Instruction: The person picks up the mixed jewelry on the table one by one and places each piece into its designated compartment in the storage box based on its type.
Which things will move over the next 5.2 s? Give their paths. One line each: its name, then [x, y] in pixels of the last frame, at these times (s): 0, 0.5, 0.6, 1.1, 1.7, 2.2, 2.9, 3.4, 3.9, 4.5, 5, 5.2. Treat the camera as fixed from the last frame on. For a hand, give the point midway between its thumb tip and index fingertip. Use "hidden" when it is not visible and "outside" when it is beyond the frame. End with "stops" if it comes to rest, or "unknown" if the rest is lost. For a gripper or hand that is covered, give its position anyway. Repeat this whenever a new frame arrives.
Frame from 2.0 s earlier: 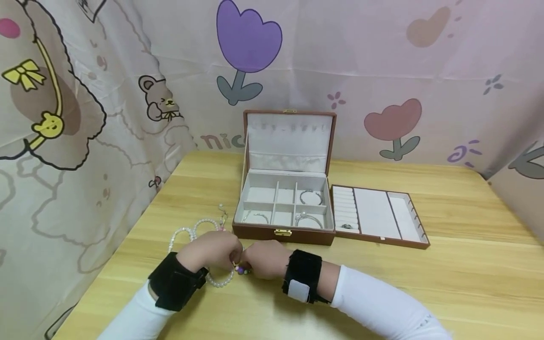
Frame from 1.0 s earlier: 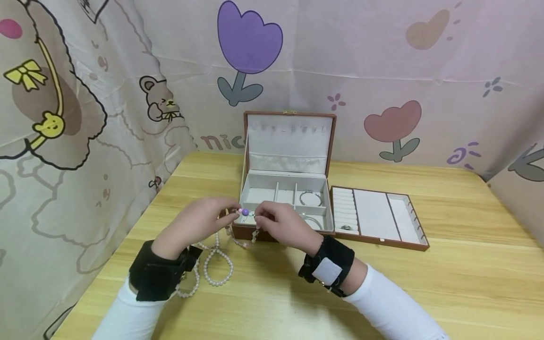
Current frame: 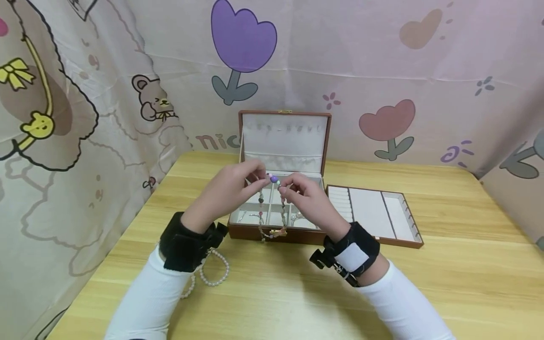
multicolored bead necklace: [273, 208] [282, 199] [282, 197] [283, 184] [288, 173] [289, 168] [290, 144] [288, 134] [285, 146] [287, 149] stops
left hand: [261, 182] [276, 167] [275, 165] [268, 161] [270, 154] [273, 151] [278, 127] [275, 119] [274, 133] [277, 142] [275, 148] [272, 152]
right hand: [274, 191] [279, 192] [280, 191] [289, 173] [297, 158] [296, 152] [296, 133] [295, 127] [289, 139] [291, 146] [289, 165] [288, 167]

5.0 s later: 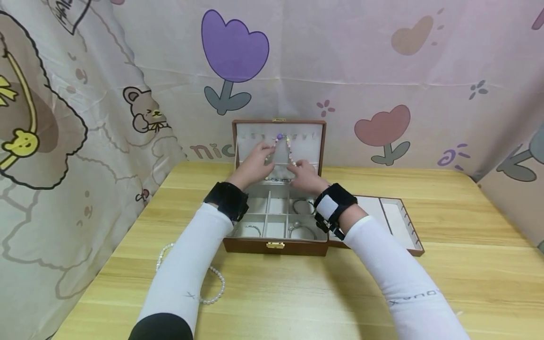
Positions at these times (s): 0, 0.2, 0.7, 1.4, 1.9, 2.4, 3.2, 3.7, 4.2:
white round pearl necklace: [212, 279] [212, 279] [212, 279] [212, 279] [217, 274] [227, 270] [244, 265] [261, 235] [275, 214]
left hand: [269, 156] [267, 160] [240, 218] [213, 275] [223, 271] [232, 261] [242, 232] [246, 212] [261, 202]
right hand: [284, 174] [284, 175] [260, 208] [236, 280] [236, 285] [245, 276] [248, 276] [256, 256] [268, 217]

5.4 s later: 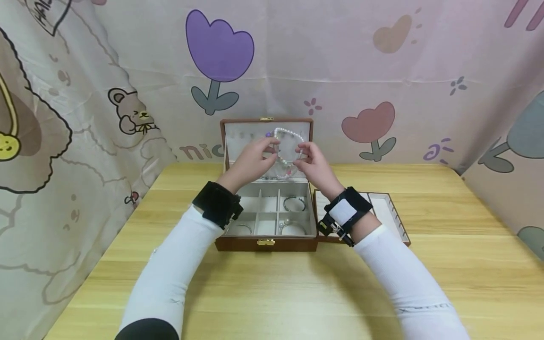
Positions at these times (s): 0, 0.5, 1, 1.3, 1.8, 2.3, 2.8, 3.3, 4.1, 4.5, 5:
white pearl necklace with metal clasp: [153, 300] [153, 300] [153, 300] [153, 300] [153, 300] [153, 300] [153, 300] [153, 300] [156, 292] [172, 290] [196, 284]
left hand: [274, 148] [274, 149] [269, 153] [268, 156] [269, 158] [260, 164] [216, 202] [184, 251] [166, 274] [200, 263] [224, 252]
right hand: [292, 153] [286, 156] [291, 161] [291, 164] [290, 168] [287, 171] [253, 214] [225, 260] [218, 278] [212, 272] [227, 274]

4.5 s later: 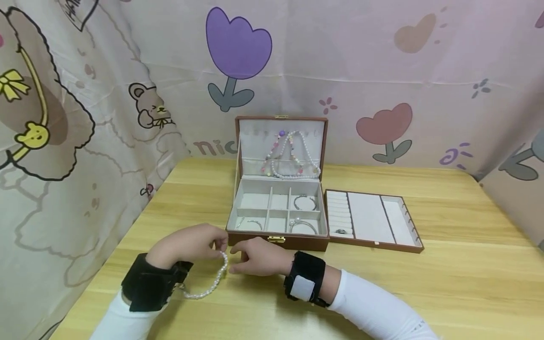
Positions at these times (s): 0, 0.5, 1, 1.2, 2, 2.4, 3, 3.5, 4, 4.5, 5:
white pearl necklace with metal clasp: [204, 274] [229, 268] [244, 257] [249, 251] [258, 222] [265, 196] [266, 183] [264, 170] [262, 154] [267, 151] [266, 150]
left hand: [213, 256] [237, 246] [243, 233] [246, 228] [248, 205] [251, 179] [251, 166] [254, 160] [256, 147] [258, 142] [256, 139]
right hand: [224, 266] [239, 268] [248, 273] [248, 267] [256, 228] [262, 201] [266, 192] [260, 177] [256, 161] [263, 154] [261, 154]

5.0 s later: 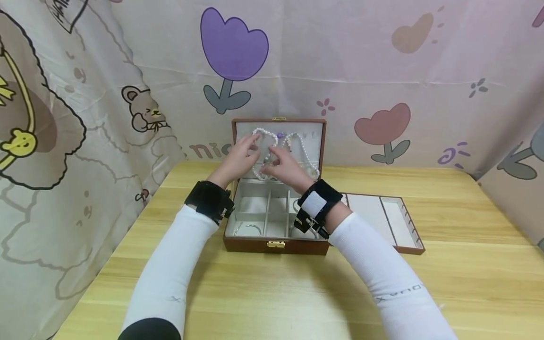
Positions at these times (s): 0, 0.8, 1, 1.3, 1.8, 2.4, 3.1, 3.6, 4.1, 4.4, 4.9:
brown jewelry tray with white lining: [373, 222] [373, 222] [373, 222] [373, 222] [373, 222] [373, 222] [373, 222] [375, 220] [373, 220] [377, 217] [384, 213]
left hand: [254, 142] [257, 140] [257, 141] [255, 144] [255, 147] [259, 157] [329, 205] [333, 217] unknown
right hand: [259, 157] [259, 156] [259, 158] [258, 163] [259, 166] [271, 171] [365, 196] [412, 230] [413, 231] [415, 229] [425, 227]

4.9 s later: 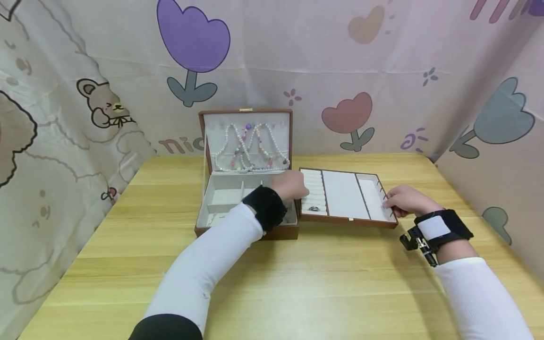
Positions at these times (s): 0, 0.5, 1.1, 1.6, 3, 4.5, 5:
brown jewelry tray with white lining: [346, 197] [317, 197] [270, 198] [248, 199] [246, 201] [245, 206] [245, 206]
brown jewelry box hinged lid: [246, 142] [246, 142] [246, 142] [246, 142] [246, 142] [245, 150] [243, 178]
left hand: [292, 192] [257, 193] [214, 201] [194, 202] [195, 206] [185, 157] [183, 188]
right hand: [384, 208] [361, 206] [314, 205] [290, 208] [287, 208] [293, 169] [293, 189]

